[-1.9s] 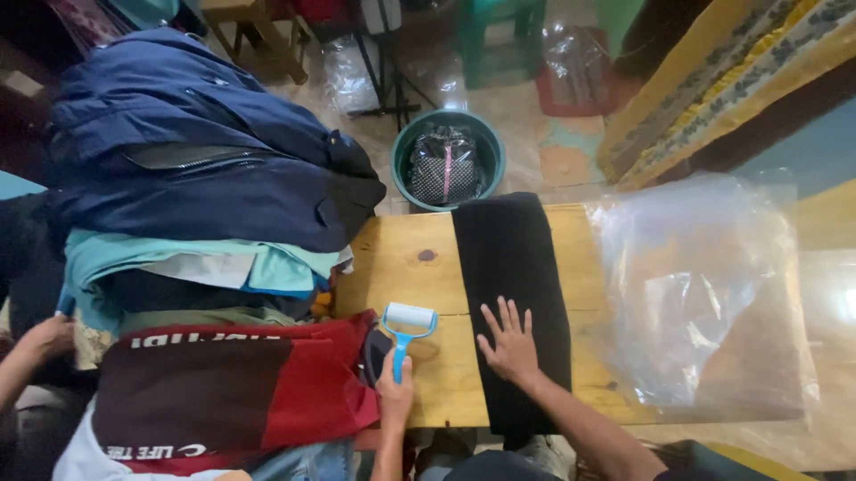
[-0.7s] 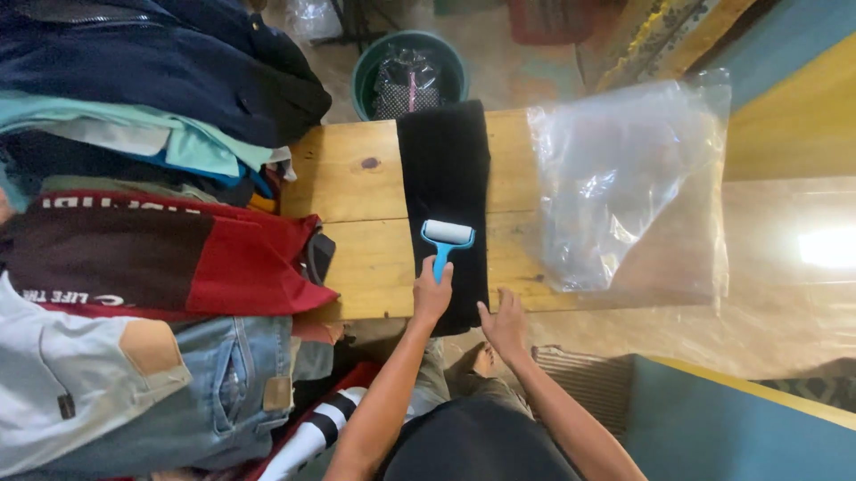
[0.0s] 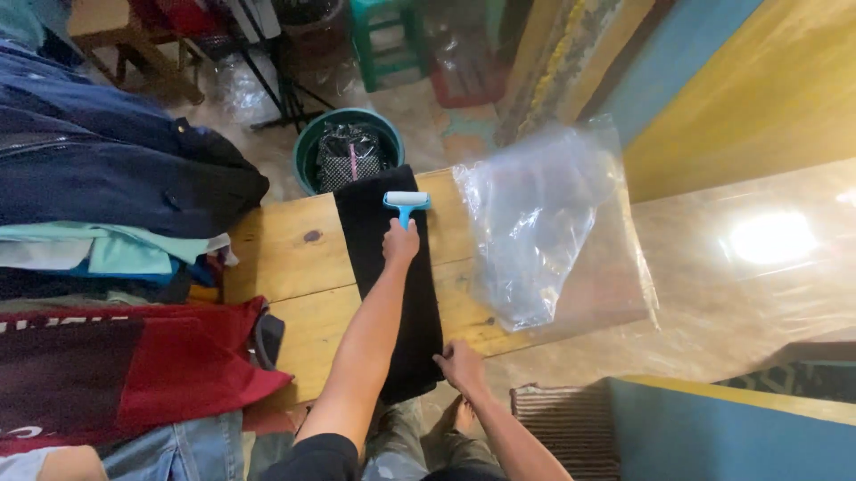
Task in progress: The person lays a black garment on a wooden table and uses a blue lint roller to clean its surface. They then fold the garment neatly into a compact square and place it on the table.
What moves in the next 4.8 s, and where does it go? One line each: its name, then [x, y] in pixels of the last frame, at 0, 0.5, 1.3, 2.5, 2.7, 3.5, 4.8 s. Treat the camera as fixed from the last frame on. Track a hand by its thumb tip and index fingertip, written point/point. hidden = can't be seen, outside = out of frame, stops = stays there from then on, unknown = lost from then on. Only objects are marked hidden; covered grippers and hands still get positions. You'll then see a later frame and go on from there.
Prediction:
black garment: [401, 283] [401, 283] [401, 283] [401, 283] [401, 283] [401, 283] [388, 269]
blue lint roller: [405, 208] [389, 343] [377, 361] [351, 347] [345, 354] [344, 270] [298, 326]
left hand: [410, 221]/[402, 224] [389, 365]/[382, 374] [381, 385]/[377, 391] [358, 371]/[355, 385] [350, 379]/[350, 396] [349, 288]/[348, 304] [382, 325]/[371, 331]
right hand: [433, 359]/[444, 358] [438, 355]/[450, 358] [428, 367]/[444, 354] [404, 331]/[408, 305] [392, 319]/[393, 288] [401, 300]/[401, 276] [422, 335]/[432, 341]

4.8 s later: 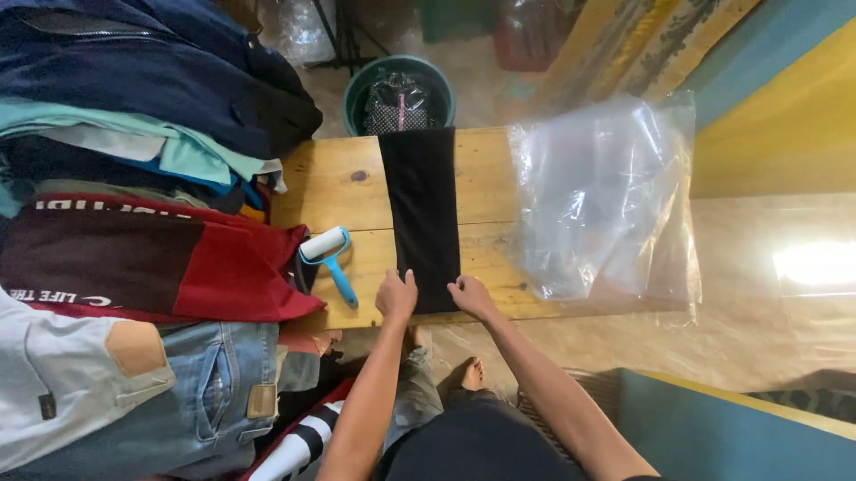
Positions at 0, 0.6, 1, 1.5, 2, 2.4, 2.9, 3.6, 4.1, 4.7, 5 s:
black garment: [423, 218] [428, 218] [436, 242] [446, 243] [438, 263] [437, 248] [449, 254] [433, 261] [430, 258] [429, 229] [426, 231]
left hand: [410, 271]/[398, 275] [425, 287]/[411, 287] [443, 357]/[419, 349] [436, 288]/[420, 280] [444, 386]/[419, 375] [416, 256]/[401, 251] [415, 231]/[408, 237] [383, 215]/[379, 219] [388, 212]/[361, 216] [393, 161]/[362, 149] [411, 253]/[384, 234]
right hand: [447, 287]/[455, 294] [448, 292]/[468, 273] [457, 347]/[473, 328] [484, 388]/[502, 383] [452, 245]/[462, 233] [456, 268]/[466, 254] [465, 209]/[475, 204] [432, 208]/[443, 213] [424, 202]/[439, 202] [434, 149]/[468, 133] [451, 236]/[467, 232]

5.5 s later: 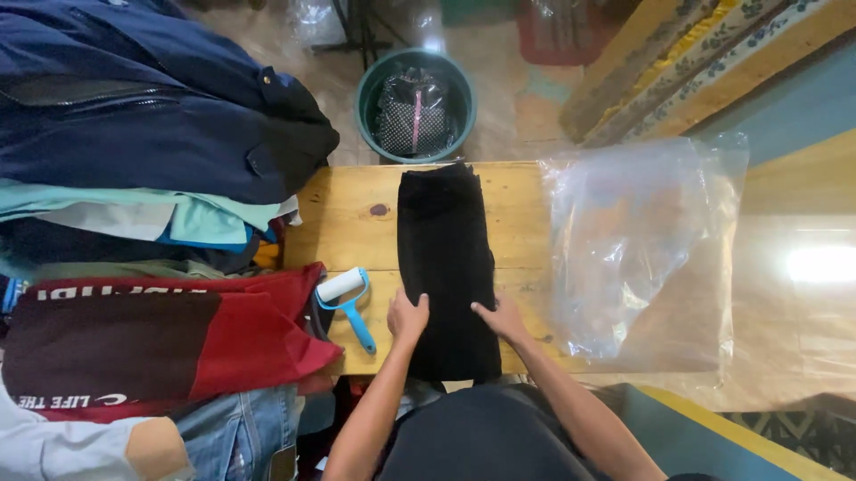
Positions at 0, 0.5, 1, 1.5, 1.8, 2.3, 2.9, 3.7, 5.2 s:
black garment: [448, 270] [450, 257] [450, 257] [455, 264] [454, 267] [452, 275] [461, 301] [467, 264] [487, 318]
left hand: [425, 293]/[403, 289] [430, 215]/[401, 210] [420, 263]/[409, 259] [436, 315]/[418, 300] [413, 337]/[423, 302] [432, 349]/[412, 328] [443, 395]/[446, 372] [456, 263]/[445, 265] [461, 326]/[464, 309]
right hand: [469, 303]/[478, 299] [466, 232]/[482, 222] [467, 283]/[475, 277] [474, 323]/[484, 329] [493, 341]/[492, 317] [462, 370]/[468, 352] [485, 409]/[507, 366] [481, 268]/[495, 264] [508, 324]/[510, 298]

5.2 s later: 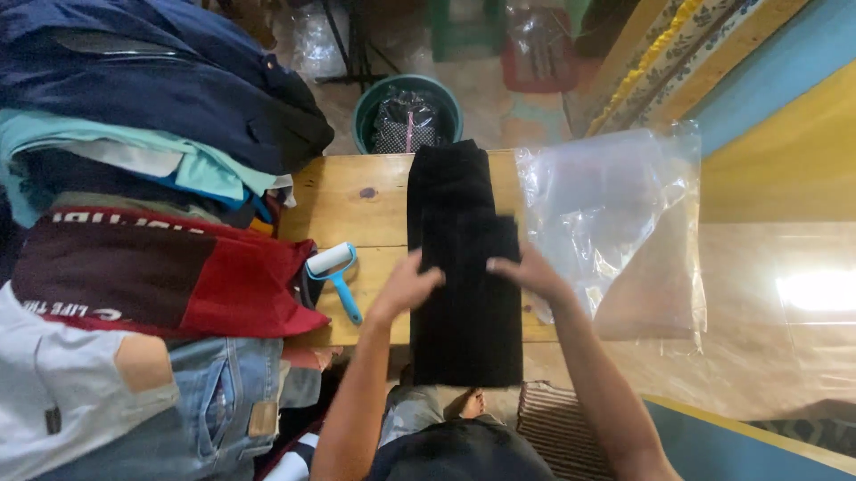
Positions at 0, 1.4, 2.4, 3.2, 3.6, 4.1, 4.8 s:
black garment: [463, 267] [457, 247] [453, 240] [447, 197] [444, 192] [448, 196] [445, 202]
left hand: [439, 276]/[443, 264] [436, 190]/[425, 193] [438, 263]/[417, 252] [442, 228]/[431, 228] [435, 233]/[430, 228] [425, 260]/[430, 257] [440, 252]/[426, 258]
right hand: [480, 265]/[484, 249] [462, 183]/[476, 183] [475, 270]/[496, 245] [471, 230]/[484, 232] [466, 232]/[477, 233] [477, 241]/[485, 239] [480, 280]/[495, 291]

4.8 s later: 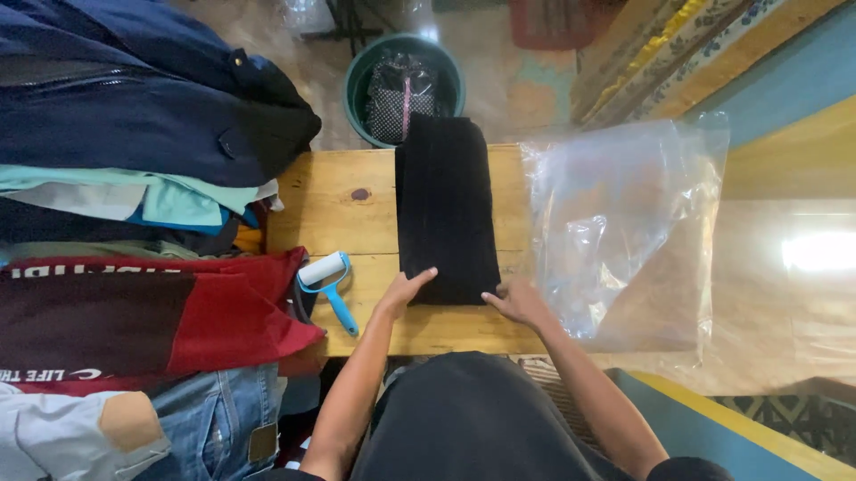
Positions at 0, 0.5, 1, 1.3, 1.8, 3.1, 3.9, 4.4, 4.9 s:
black garment: [447, 211] [449, 219] [448, 222] [449, 229] [450, 258] [448, 249] [441, 214] stops
blue lint roller: [328, 286] [328, 286] [328, 286] [328, 286] [328, 286] [328, 286] [328, 286] [438, 276] [379, 258]
left hand: [442, 268]/[427, 266] [439, 293]/[426, 285] [439, 289]/[422, 293] [446, 308]/[424, 310] [431, 259]/[420, 263] [452, 278]/[444, 250] [349, 309]/[307, 296] [431, 279]/[426, 275] [373, 273]/[374, 285]
right hand: [483, 296]/[498, 305] [476, 293]/[482, 297] [475, 285]/[496, 282] [477, 302]/[494, 304] [472, 254]/[483, 252] [458, 269]/[459, 239] [447, 275]/[448, 246] [468, 297]/[473, 265] [443, 303]/[436, 266]

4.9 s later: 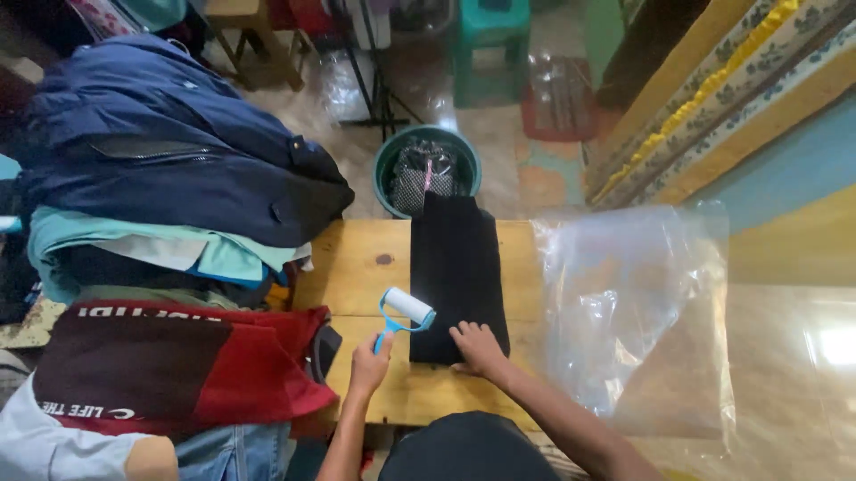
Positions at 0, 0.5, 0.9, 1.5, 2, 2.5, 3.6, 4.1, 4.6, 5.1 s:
black garment: [457, 281] [459, 293] [463, 331] [462, 326] [462, 326] [462, 326] [464, 297] [474, 320] [469, 288] [469, 317]
blue lint roller: [397, 321] [419, 327] [431, 318] [454, 324] [466, 249] [480, 264] [361, 334] stops
left hand: [391, 335]/[391, 347] [418, 344]/[414, 348] [432, 337]/[433, 337] [456, 341]/[448, 337] [468, 261]/[462, 262] [482, 279]/[475, 279] [419, 333]/[440, 317] [430, 329]/[444, 321] [426, 272]/[422, 289] [443, 310]/[434, 322]
right hand: [457, 371]/[451, 332] [449, 394]/[454, 375] [465, 334]/[464, 330] [461, 378]/[475, 344] [463, 381]/[474, 346] [453, 365]/[459, 337] [509, 312]/[483, 296] [500, 326]/[492, 319] [493, 301]/[511, 300] [513, 321]/[516, 326]

